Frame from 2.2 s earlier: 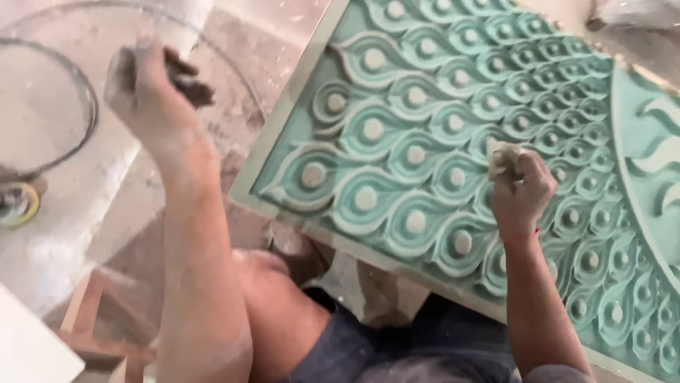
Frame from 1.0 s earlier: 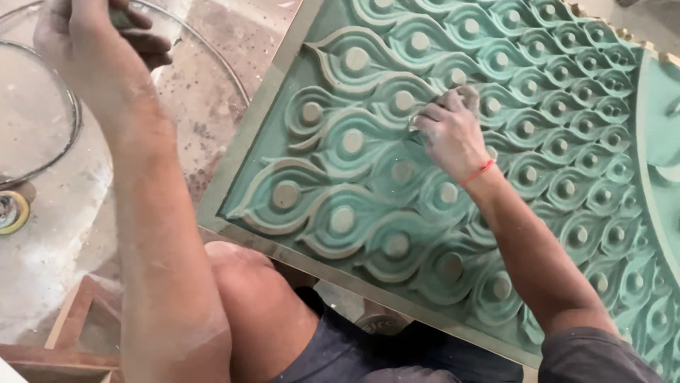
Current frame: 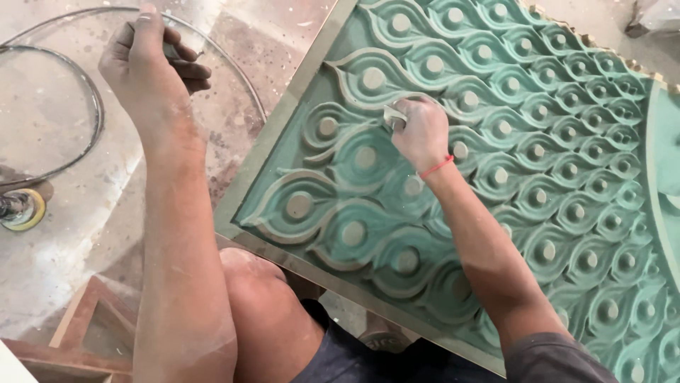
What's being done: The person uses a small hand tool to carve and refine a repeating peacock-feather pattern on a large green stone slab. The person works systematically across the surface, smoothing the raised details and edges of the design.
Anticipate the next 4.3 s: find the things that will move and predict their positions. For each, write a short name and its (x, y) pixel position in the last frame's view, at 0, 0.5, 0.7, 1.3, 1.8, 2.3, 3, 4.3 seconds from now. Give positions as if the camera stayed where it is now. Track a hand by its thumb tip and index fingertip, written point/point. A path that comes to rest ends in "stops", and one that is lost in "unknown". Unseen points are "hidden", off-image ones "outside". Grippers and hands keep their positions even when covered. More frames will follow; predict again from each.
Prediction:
small folded piece of pale sandpaper: (394, 116) (414, 130) (400, 108) (419, 114) (423, 127) (402, 138) (405, 140) (474, 87)
left hand: (146, 15)/(170, 43) (155, 3)/(184, 45) (167, 3)/(193, 44) (166, 5)/(186, 39) (152, 2)/(176, 39) outside/(211, 32) (199, 2)/(219, 40) (221, 5)/(239, 46)
right hand: (403, 126)/(394, 111) (405, 126)/(408, 108) (401, 115)/(402, 100) (425, 135)/(417, 121) (429, 138)/(414, 132) (415, 140)/(405, 139) (415, 143)/(410, 142) (472, 93)/(472, 85)

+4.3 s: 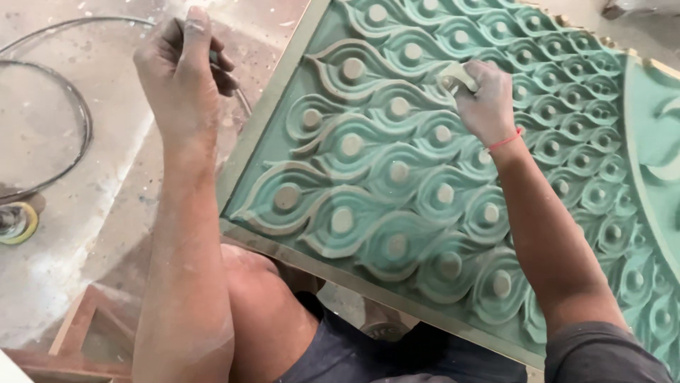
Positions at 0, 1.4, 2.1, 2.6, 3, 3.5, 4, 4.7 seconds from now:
small folded piece of pale sandpaper: (455, 78) (399, 85) (388, 88) (398, 88) (403, 78) (391, 96) (411, 83) (441, 95)
left hand: (193, 8)/(216, 48) (222, 14)/(241, 51) (256, 23)/(266, 51) (254, 17)/(261, 56) (256, 13)/(265, 54) (247, 21)/(255, 62) (262, 27)/(271, 67) (284, 35)/(285, 75)
right hand: (453, 84)/(452, 76) (403, 88)/(401, 79) (395, 82)/(390, 81) (406, 90)/(399, 81) (406, 84)/(398, 75) (403, 92)/(396, 88) (413, 85)/(409, 74) (436, 105)/(444, 93)

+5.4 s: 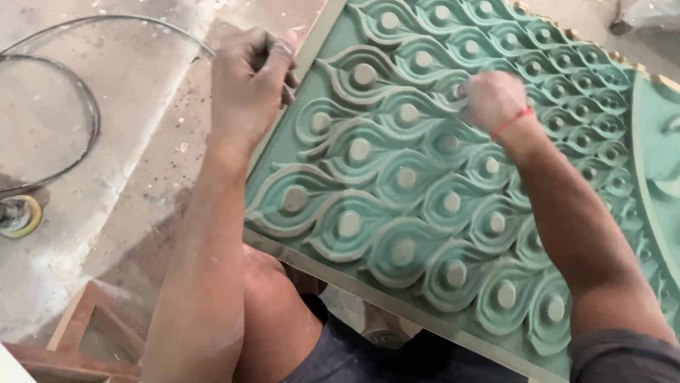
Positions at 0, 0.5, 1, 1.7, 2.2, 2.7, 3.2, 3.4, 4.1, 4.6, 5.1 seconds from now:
small folded piece of pale sandpaper: (462, 94) (478, 102) (424, 101) (423, 100) (408, 92) (407, 104) (447, 99) (423, 87) (443, 113) (444, 116) (431, 121)
left hand: (290, 37)/(290, 69) (295, 33)/(291, 68) (295, 37)/(293, 72) (297, 37)/(292, 71) (313, 46)/(306, 79) (317, 33)/(307, 70) (260, 52)/(264, 83) (247, 40)/(252, 74) (293, 27)/(291, 61) (311, 44)/(305, 74) (312, 40)/(307, 69)
right hand: (464, 110)/(463, 95) (488, 109)/(480, 109) (429, 102)/(426, 95) (424, 96)/(419, 89) (414, 93)/(404, 87) (416, 97)/(404, 88) (440, 108)/(450, 89) (418, 93)/(426, 79) (460, 122)/(445, 115) (455, 134)/(447, 116) (452, 128)/(433, 119)

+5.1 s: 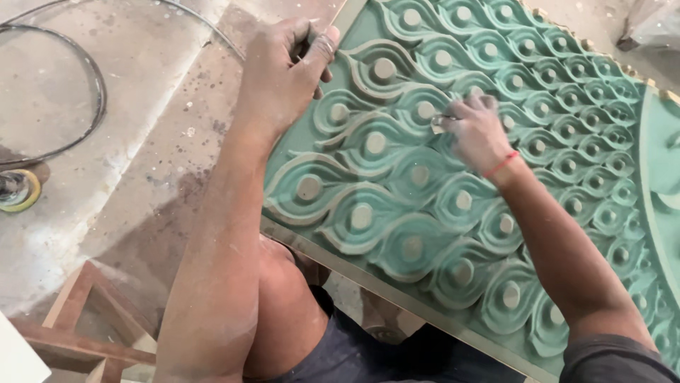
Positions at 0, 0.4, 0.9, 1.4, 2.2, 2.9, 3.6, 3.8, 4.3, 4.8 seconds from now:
small folded piece of pale sandpaper: (439, 124) (433, 125) (421, 126) (394, 116) (414, 124) (408, 112) (441, 114) (447, 116) (443, 116) (431, 124)
left hand: (334, 32)/(326, 62) (355, 36)/(333, 70) (362, 43)/(339, 71) (366, 57)/(342, 81) (326, 36)/(317, 65) (338, 29)/(330, 59) (360, 52)/(338, 81) (347, 40)/(330, 72) (344, 46)/(328, 76) (351, 44)/(334, 75)
right hand: (459, 132)/(441, 122) (443, 136)/(433, 124) (427, 135)/(420, 127) (406, 124)/(402, 120) (416, 132)/(405, 125) (412, 117)/(407, 87) (451, 121)/(434, 108) (454, 118)/(441, 118) (451, 129)/(436, 122) (442, 127)/(430, 124)

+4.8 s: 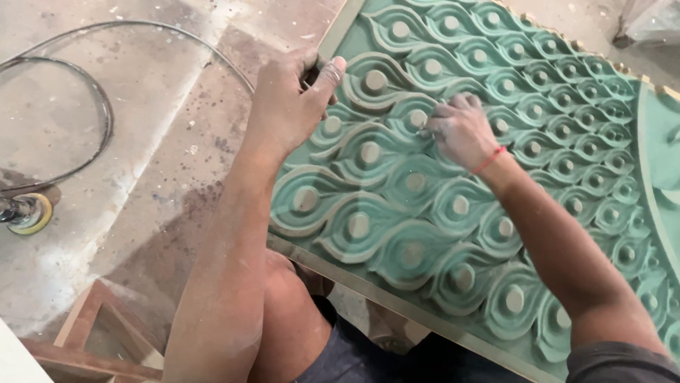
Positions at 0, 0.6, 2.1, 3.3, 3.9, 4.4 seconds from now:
small folded piece of pale sandpaper: (428, 131) (447, 128) (458, 112) (439, 112) (409, 104) (407, 114)
left hand: (341, 61)/(327, 90) (321, 63)/(312, 90) (344, 76)/(321, 99) (358, 85)/(339, 98) (337, 70)/(315, 93) (322, 78)/(302, 98)
right hand: (439, 134)/(428, 131) (453, 128)/(443, 123) (463, 119)/(459, 110) (441, 117)/(440, 106) (414, 106)/(402, 95) (423, 113)/(404, 104)

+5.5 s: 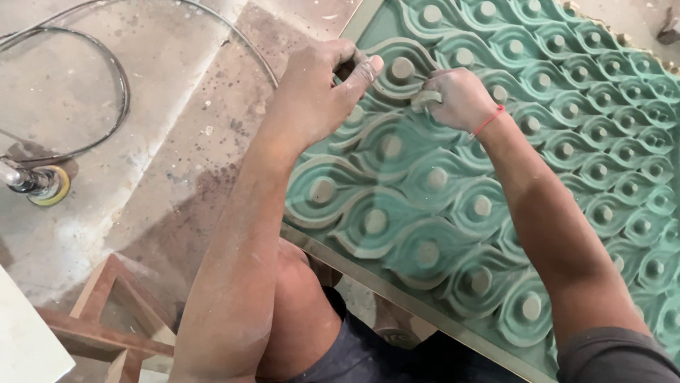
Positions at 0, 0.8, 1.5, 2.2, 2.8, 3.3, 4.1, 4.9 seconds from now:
small folded piece of pale sandpaper: (425, 99) (440, 81) (493, 99) (484, 105) (528, 105) (485, 112) (461, 117) (453, 93)
left hand: (380, 59)/(352, 78) (368, 63)/(345, 84) (362, 55)/(340, 79) (368, 62)/(344, 86) (345, 63)/(333, 87) (281, 74)/(279, 93) (304, 87)/(289, 102) (338, 50)/(324, 70)
right hand: (430, 106)/(416, 99) (444, 89)/(438, 82) (487, 109)/(499, 85) (488, 112)/(488, 91) (514, 103)/(525, 98) (476, 116)/(485, 108) (461, 122)/(459, 112) (461, 96)/(455, 95)

